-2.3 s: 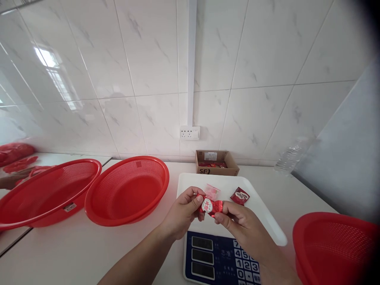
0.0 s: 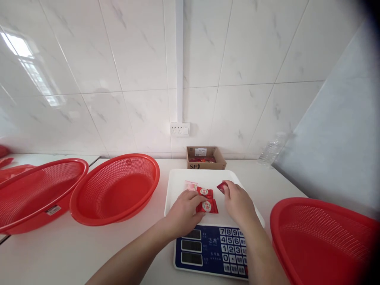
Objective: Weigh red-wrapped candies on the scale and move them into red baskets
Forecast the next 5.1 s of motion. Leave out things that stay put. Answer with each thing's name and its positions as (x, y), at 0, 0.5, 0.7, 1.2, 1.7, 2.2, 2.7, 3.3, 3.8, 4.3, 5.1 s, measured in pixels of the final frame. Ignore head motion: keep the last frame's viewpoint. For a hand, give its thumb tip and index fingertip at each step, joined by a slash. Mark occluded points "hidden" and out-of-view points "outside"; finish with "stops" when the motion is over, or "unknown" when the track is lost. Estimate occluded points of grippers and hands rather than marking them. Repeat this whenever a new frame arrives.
red candy with round white label: (207, 207) (200, 196) (201, 200) (181, 202) (178, 211) (163, 215) (150, 197) (196, 181) (189, 176) (195, 198) (193, 208)
dark red candy with black character: (223, 187) (219, 210) (220, 212) (204, 218) (203, 237) (192, 245) (168, 223) (207, 198) (216, 189) (211, 182) (198, 188)
left hand: (203, 212)/(209, 203) (198, 204)/(200, 191) (204, 204)/(199, 191) (186, 198)/(184, 210) (186, 201)/(182, 216) (174, 199)/(175, 215) (158, 188)/(157, 204) (192, 181)/(193, 189) (185, 176)/(185, 185) (194, 189)/(195, 185) (197, 189)/(196, 188)
right hand: (226, 187)/(221, 183) (213, 188)/(218, 209) (211, 191)/(213, 209) (197, 195)/(198, 213) (200, 212)/(199, 232) (189, 214)/(190, 236) (168, 198)/(171, 215) (204, 181)/(213, 195) (216, 174)/(214, 182) (212, 178)/(215, 167) (204, 181)/(203, 191)

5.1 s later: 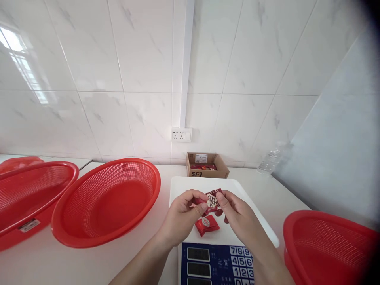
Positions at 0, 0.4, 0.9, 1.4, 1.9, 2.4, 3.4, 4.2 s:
dark red candy with black character: (213, 201) (212, 203) (212, 208) (214, 211) (209, 204) (207, 205) (213, 200) (212, 200)
left hand: (211, 203)/(207, 200) (209, 201)/(204, 198) (207, 199)/(203, 199) (207, 201)/(203, 217) (205, 195)/(205, 202) (204, 196)/(202, 201) (206, 199)/(199, 212) (203, 195)/(202, 209)
right hand: (216, 192)/(213, 203) (218, 195)/(224, 215) (217, 198)/(221, 217) (216, 196)/(220, 217) (214, 196)/(218, 212) (212, 198)/(209, 204) (210, 198)/(211, 202) (213, 196)/(212, 201)

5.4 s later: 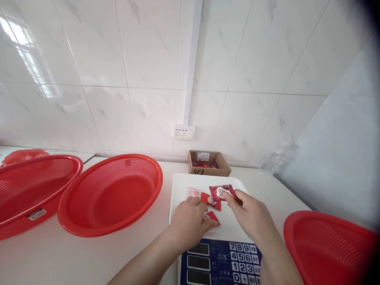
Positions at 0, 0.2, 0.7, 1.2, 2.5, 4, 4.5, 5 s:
red candy with round white label: (211, 201) (211, 201) (211, 202) (214, 194) (210, 204) (209, 198) (217, 194) (210, 206)
dark red candy with black character: (222, 193) (225, 197) (223, 203) stops
left hand: (218, 220)/(209, 216) (214, 224)/(205, 221) (210, 227)/(209, 216) (212, 209)/(208, 211) (209, 193)/(207, 202) (209, 194)/(204, 200) (199, 190)/(199, 190) (200, 209)/(206, 202)
right hand: (223, 192)/(238, 209) (227, 195)/(237, 209) (214, 202)/(207, 192) (216, 197)/(209, 185) (218, 195)/(222, 213) (217, 198)/(225, 212) (227, 192)/(230, 208) (274, 262)/(264, 245)

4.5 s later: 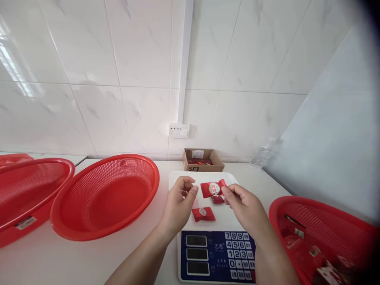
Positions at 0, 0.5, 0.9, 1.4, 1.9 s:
red candy with round white label: (213, 188) (206, 201) stops
left hand: (196, 186)/(196, 186) (198, 204)/(202, 197) (214, 211)/(213, 198) (206, 202)/(205, 193) (199, 197)/(199, 185)
right hand: (222, 187)/(225, 201) (265, 245)/(256, 232) outside/(338, 258) (339, 236)/(328, 231) (219, 196)/(215, 177)

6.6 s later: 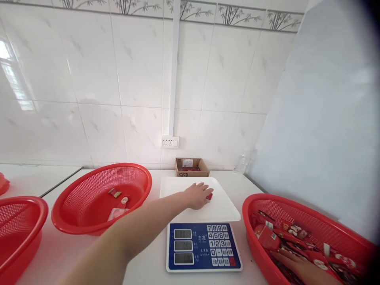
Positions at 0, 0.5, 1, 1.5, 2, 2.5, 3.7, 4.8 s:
large red and white packet: hidden hidden (266, 233) (261, 198) (207, 182) (199, 175) (187, 199) (187, 199)
left hand: (209, 201)/(212, 192) (154, 181)/(163, 175) (158, 219)/(159, 212) (160, 229)/(164, 226) (154, 225)/(159, 223) (155, 224)/(159, 224) (158, 227)/(160, 224) (157, 227)/(160, 225)
right hand: (281, 272)/(267, 251) (292, 284)/(264, 249) (294, 260)/(279, 253) (268, 193)/(264, 183) (211, 177)/(210, 172) (202, 181)/(199, 171) unknown

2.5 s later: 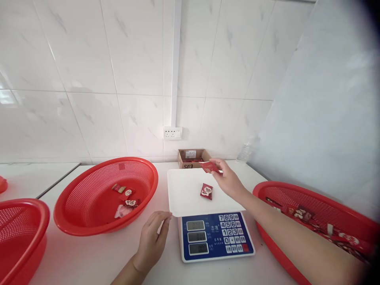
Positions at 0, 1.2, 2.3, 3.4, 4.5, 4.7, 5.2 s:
large red and white packet: (210, 166) (198, 191) stops
red packet with white edge: hidden hidden (315, 204) (220, 194) (226, 194) stops

